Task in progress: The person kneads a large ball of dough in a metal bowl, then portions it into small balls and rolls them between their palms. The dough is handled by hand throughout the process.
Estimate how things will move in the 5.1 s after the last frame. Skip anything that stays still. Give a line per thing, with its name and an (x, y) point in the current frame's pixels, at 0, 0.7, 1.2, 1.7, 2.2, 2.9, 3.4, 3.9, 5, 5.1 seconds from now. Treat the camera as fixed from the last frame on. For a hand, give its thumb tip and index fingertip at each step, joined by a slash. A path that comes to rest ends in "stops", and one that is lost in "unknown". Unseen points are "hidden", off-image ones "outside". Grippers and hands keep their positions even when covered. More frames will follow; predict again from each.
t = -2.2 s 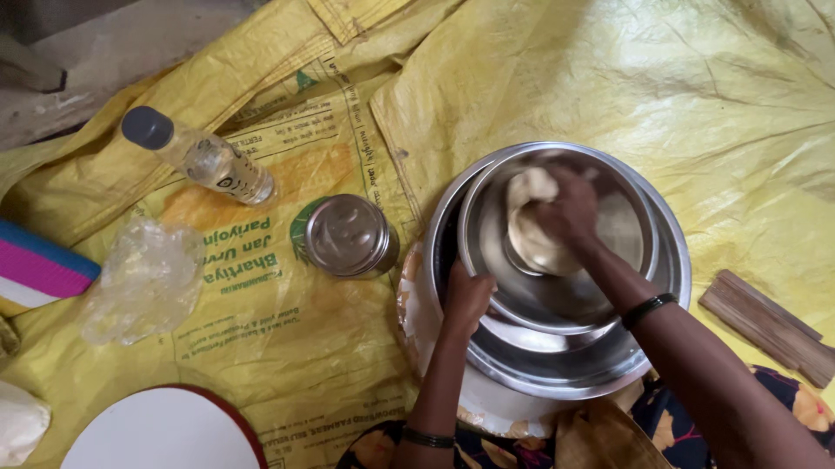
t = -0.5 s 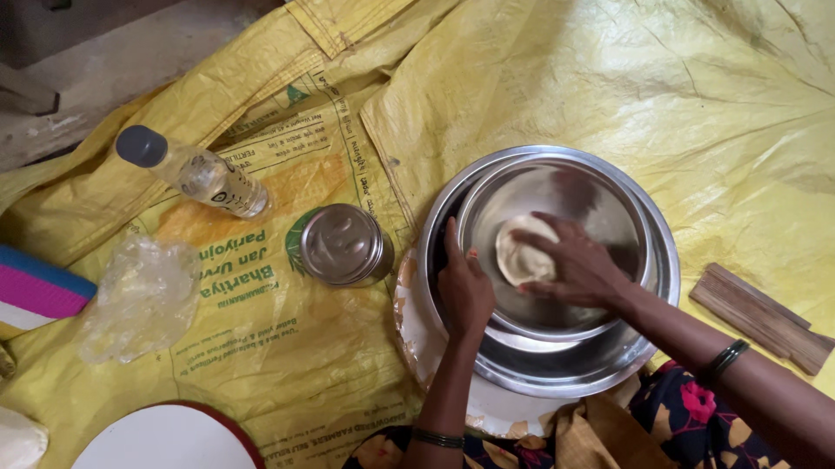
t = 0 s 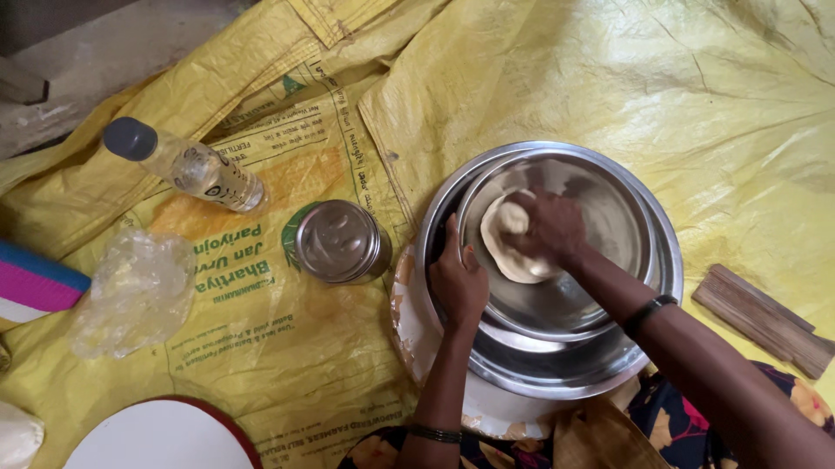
lump of pale dough: (519, 238) (538, 272) (525, 255) (552, 270) (541, 263) (538, 268) (539, 267) (554, 265) (534, 260) (530, 269)
left hand: (468, 250)/(450, 216) (467, 242)/(454, 212) (468, 242)/(455, 213) (467, 238)/(455, 212) (471, 235)/(459, 206) (472, 234)/(458, 208) (466, 237)/(459, 211) (468, 237)/(459, 211) stops
right hand: (502, 238)/(507, 204) (548, 303)/(501, 220) (528, 249)/(500, 216) (550, 266)/(548, 221) (507, 262)/(475, 233) (534, 287)/(533, 221) (492, 263)/(477, 239) (573, 227)/(571, 233) (513, 247)/(520, 213) (512, 283)/(515, 226)

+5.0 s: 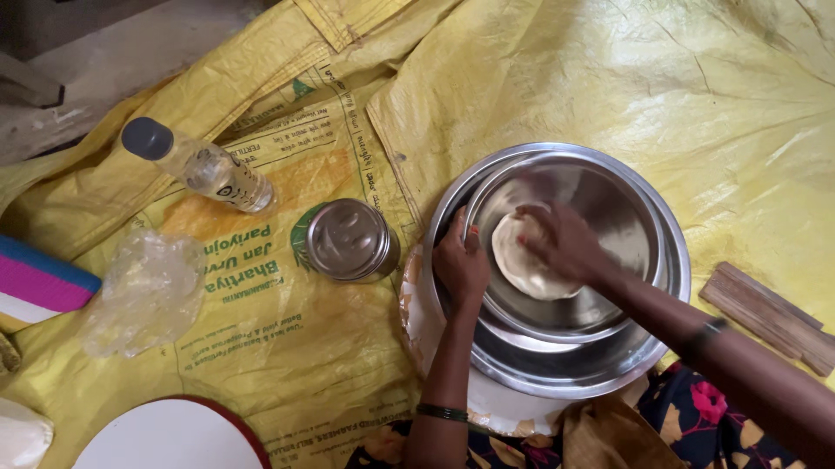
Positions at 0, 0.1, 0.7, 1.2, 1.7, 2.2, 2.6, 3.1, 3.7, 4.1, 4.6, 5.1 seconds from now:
lump of pale dough: (536, 254) (533, 263) (535, 260) (538, 258) (540, 254) (541, 230) (467, 186) (478, 218) (512, 259) (536, 276) (531, 283) (534, 285)
steel mixing bowl: (561, 245) (561, 243) (563, 249) (560, 244) (568, 242) (558, 209) (473, 162) (488, 200) (532, 247) (554, 265) (558, 274) (557, 279)
wide shallow steel basin: (558, 270) (558, 270) (558, 270) (558, 270) (558, 270) (566, 261) (523, 217) (462, 113) (445, 102) stops
left hand: (472, 230)/(461, 206) (472, 225)/(462, 205) (468, 228)/(462, 207) (470, 223)/(464, 207) (499, 238)/(474, 261) (491, 236)/(476, 241) (426, 231)/(426, 227) (431, 252)/(426, 235) (460, 269)/(455, 268) (479, 259)/(466, 267) (465, 238)/(464, 227) (464, 238)/(461, 221)
right hand: (516, 242)/(523, 209) (515, 277)/(517, 220) (525, 258)/(510, 219) (553, 182)/(538, 251) (550, 241)/(549, 257) (674, 253)/(680, 254) (625, 212)/(623, 222) (533, 177)/(535, 179) (599, 138)/(599, 135) (506, 277)/(503, 229) (494, 289)/(492, 239) (484, 317)/(484, 261)

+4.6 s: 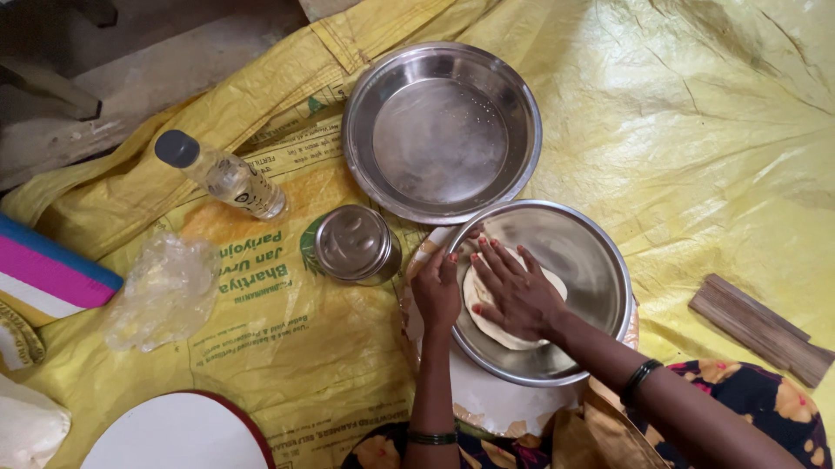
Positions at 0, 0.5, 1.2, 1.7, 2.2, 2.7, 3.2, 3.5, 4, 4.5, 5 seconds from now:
lump of pale dough: (514, 301) (516, 302) (510, 295) (518, 294) (512, 294) (514, 295) (512, 291) (511, 292) (521, 285) stops
steel mixing bowl: (538, 292) (536, 296) (532, 289) (534, 286) (535, 284) (536, 285) (531, 281) (531, 282) (536, 277) stops
right hand: (478, 305)/(479, 258) (467, 331)/(470, 278) (498, 280)/(503, 249) (461, 323)/(466, 280) (492, 269)/(511, 330) (475, 254)/(493, 322) (499, 220)/(508, 297) (498, 227)/(503, 293) (471, 290)/(485, 241) stops

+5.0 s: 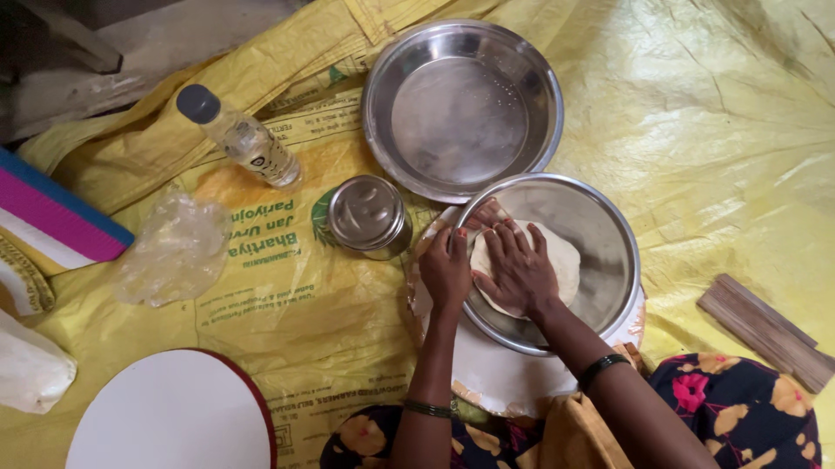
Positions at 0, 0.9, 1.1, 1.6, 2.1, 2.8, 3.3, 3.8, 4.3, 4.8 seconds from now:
steel canister with lid: (369, 215) (369, 215) (369, 215) (369, 215) (369, 215) (369, 215) (365, 218) (361, 218) (362, 218) (352, 214)
left hand: (462, 231)/(458, 231) (470, 237)/(462, 221) (459, 238)/(455, 209) (461, 246)/(458, 221) (460, 244)/(458, 223) (463, 226)/(446, 210) (412, 235)/(351, 211) (398, 224)/(338, 232) (397, 224)/(336, 233) (384, 221)/(324, 234)

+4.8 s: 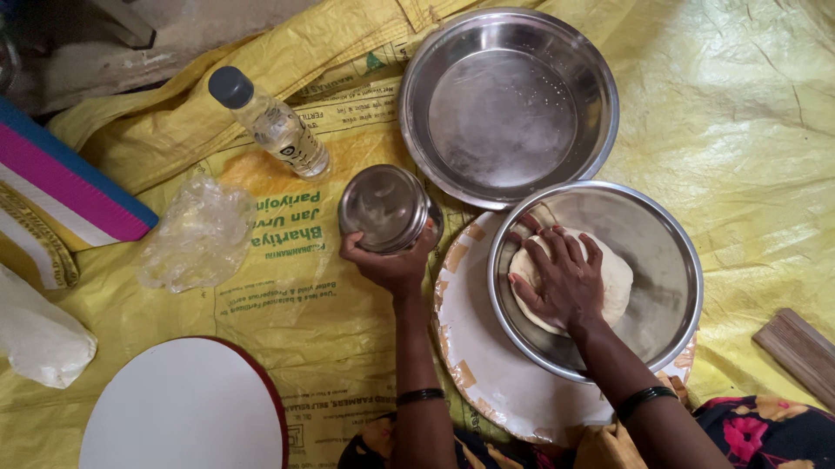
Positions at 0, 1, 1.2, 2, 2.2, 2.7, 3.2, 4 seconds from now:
steel canister with lid: (388, 211) (366, 215) (367, 215) (318, 237) (273, 262) (251, 314) (259, 320) (259, 320)
left hand: (422, 221)/(359, 231) (405, 223)/(338, 238) (406, 224)/(340, 239) (354, 244)/(287, 267) (314, 266)/(243, 298) (287, 312)/(224, 343) (332, 256)/(235, 275) (501, 261)/(491, 224)
right hand: (513, 278)/(527, 241) (514, 278)/(528, 243) (514, 277)/(528, 241) (520, 272)/(533, 237) (520, 274)/(534, 237) (519, 276)/(532, 239) (519, 274)/(534, 238) (561, 273)/(568, 230)

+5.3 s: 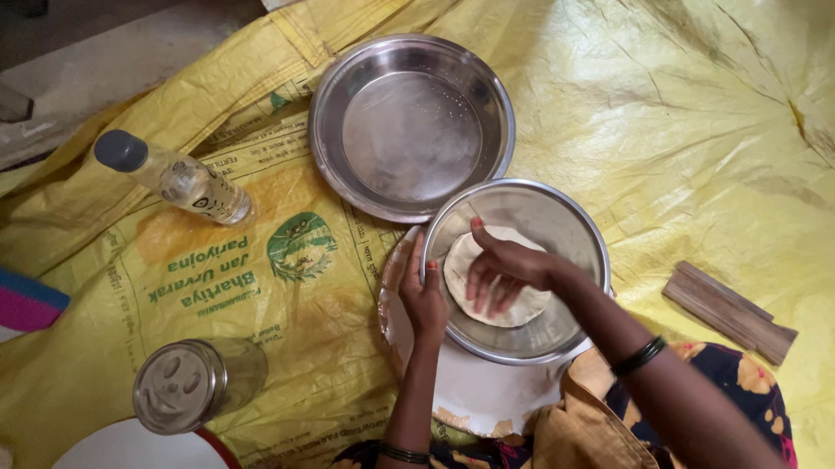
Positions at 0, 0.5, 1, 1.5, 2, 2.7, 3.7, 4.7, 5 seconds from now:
lump of pale dough: (497, 276) (493, 271) (497, 272) (497, 276) (490, 272) (501, 279) (505, 290) (512, 302) (511, 287)
steel mixing bowl: (515, 271) (515, 266) (513, 266) (512, 270) (514, 264) (521, 270) (525, 280) stops
left hand: (433, 264)/(420, 235) (424, 255)/(418, 232) (429, 255)/(419, 230) (427, 262)/(417, 233) (429, 266)/(418, 236) (438, 263)/(425, 237) (447, 258)/(437, 234) stops
right hand: (485, 221)/(480, 297) (509, 211)/(500, 211) (457, 262)/(463, 229) (479, 270)/(467, 262) (496, 302)/(510, 243) (468, 210)/(475, 226) (476, 299)/(458, 261) (487, 344)/(459, 295) (471, 301)/(459, 255)

